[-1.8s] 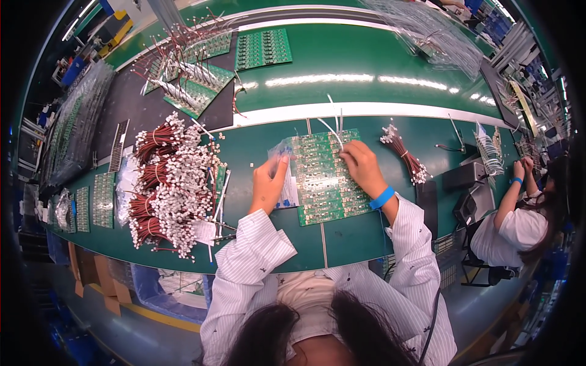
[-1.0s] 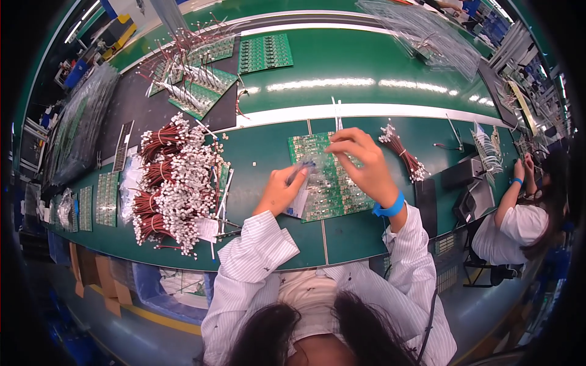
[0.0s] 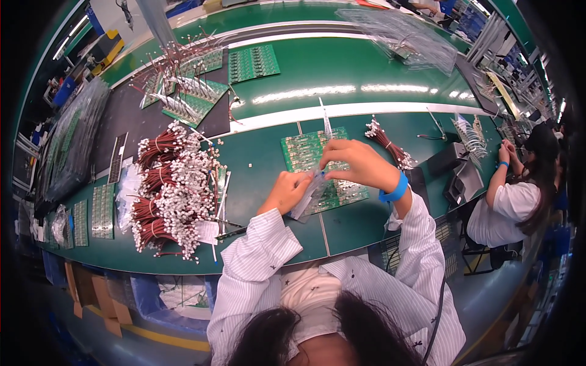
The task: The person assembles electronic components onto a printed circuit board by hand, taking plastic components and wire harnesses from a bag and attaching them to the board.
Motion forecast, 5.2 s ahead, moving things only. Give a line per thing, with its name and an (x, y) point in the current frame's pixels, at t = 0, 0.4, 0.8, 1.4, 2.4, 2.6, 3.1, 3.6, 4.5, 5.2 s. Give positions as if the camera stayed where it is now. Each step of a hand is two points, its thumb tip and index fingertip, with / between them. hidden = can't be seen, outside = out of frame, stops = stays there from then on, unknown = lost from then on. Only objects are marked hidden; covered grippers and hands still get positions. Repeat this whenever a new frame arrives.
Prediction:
clear plastic bag of ribbon cables: (309, 192) (308, 193) (307, 191) (302, 186) (296, 180) stops
white ribbon cable: hidden hidden hidden (321, 153) (352, 140) (355, 138) (348, 136) (343, 134) (333, 139) (335, 136)
left hand: (312, 174)/(306, 183) (314, 179)/(314, 180) (315, 177)/(312, 180) (312, 170)/(309, 169) (302, 163)/(298, 161) (301, 163)/(296, 161) (301, 163)/(296, 165) stops
right hand: (331, 171)/(327, 166) (330, 176)/(328, 171) (330, 175)/(329, 171) (331, 152)/(330, 147) (383, 129)/(372, 122) (361, 135)/(354, 130) (338, 159)/(338, 155) stops

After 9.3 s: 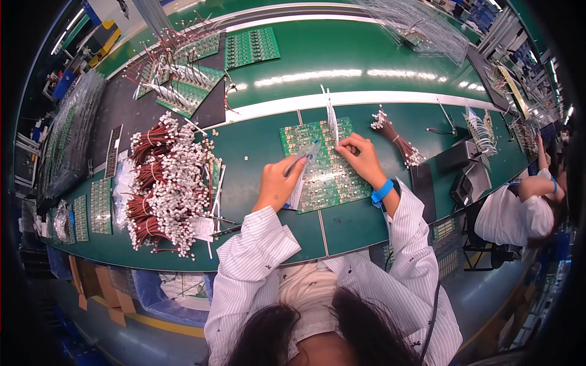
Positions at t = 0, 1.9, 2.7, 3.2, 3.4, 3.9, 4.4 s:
white ribbon cable: (336, 130) (355, 124) (342, 125) stops

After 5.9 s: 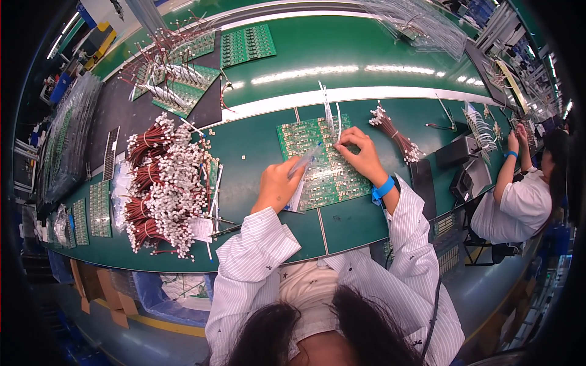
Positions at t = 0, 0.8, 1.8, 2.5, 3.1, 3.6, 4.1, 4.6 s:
clear plastic bag of ribbon cables: (299, 178) (299, 178) (295, 184) (298, 182) (292, 179) (289, 183) (287, 183) (288, 170)
white ribbon cable: (340, 122) (337, 123) (332, 129) (331, 120) (324, 124) (322, 120) (320, 120) (328, 126)
right hand: (340, 147)/(342, 146) (338, 148)/(341, 146) (334, 156)/(336, 152) (335, 156)/(340, 152) (328, 157)/(326, 150) (326, 156)/(324, 149) (320, 157)/(321, 152) (331, 156)/(333, 150)

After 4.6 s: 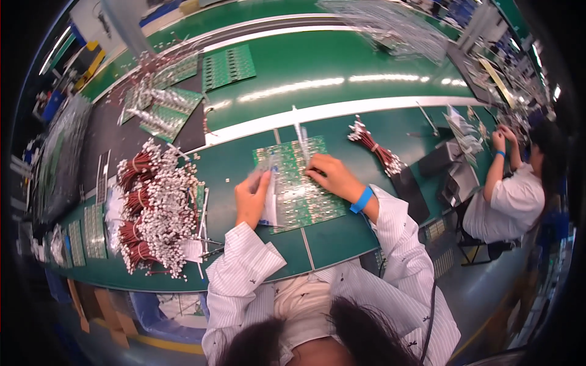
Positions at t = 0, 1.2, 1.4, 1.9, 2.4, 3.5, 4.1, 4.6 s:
white ribbon cable: hidden hidden hidden hidden (269, 195) (328, 145) (318, 159) (307, 165)
black smartphone: hidden (336, 296) (308, 276) (314, 277) (322, 279) stops
right hand: (310, 175)/(311, 169) (342, 310)/(326, 283) (311, 290)/(309, 266) (319, 299)/(309, 297) (291, 172)/(285, 167) (327, 161)/(323, 159) (314, 181)/(315, 181) (313, 184)/(314, 183)

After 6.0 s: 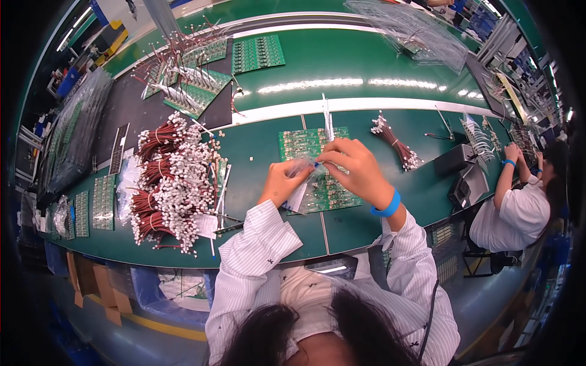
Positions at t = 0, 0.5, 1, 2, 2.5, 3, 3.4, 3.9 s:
clear plastic bag of ribbon cables: (299, 183) (303, 184) (291, 185) (302, 182) (303, 184) (303, 182) (310, 185) (316, 180)
white ribbon cable: (309, 174) (312, 174) (310, 176) (365, 169) (357, 160) (339, 155) (339, 151) (344, 143)
left hand: (312, 170)/(308, 165) (314, 172)/(309, 171) (302, 168)/(298, 166) (312, 165)/(305, 166) (313, 167)/(307, 165) (314, 164)/(308, 161) (317, 166)/(311, 163) (324, 161)/(319, 162)
right hand: (331, 165)/(325, 159) (324, 172)/(327, 166) (320, 174)/(320, 170) (357, 178)/(357, 175) (341, 179)/(341, 176) (340, 177)/(340, 176) (341, 179)/(342, 176) (345, 173)/(345, 171)

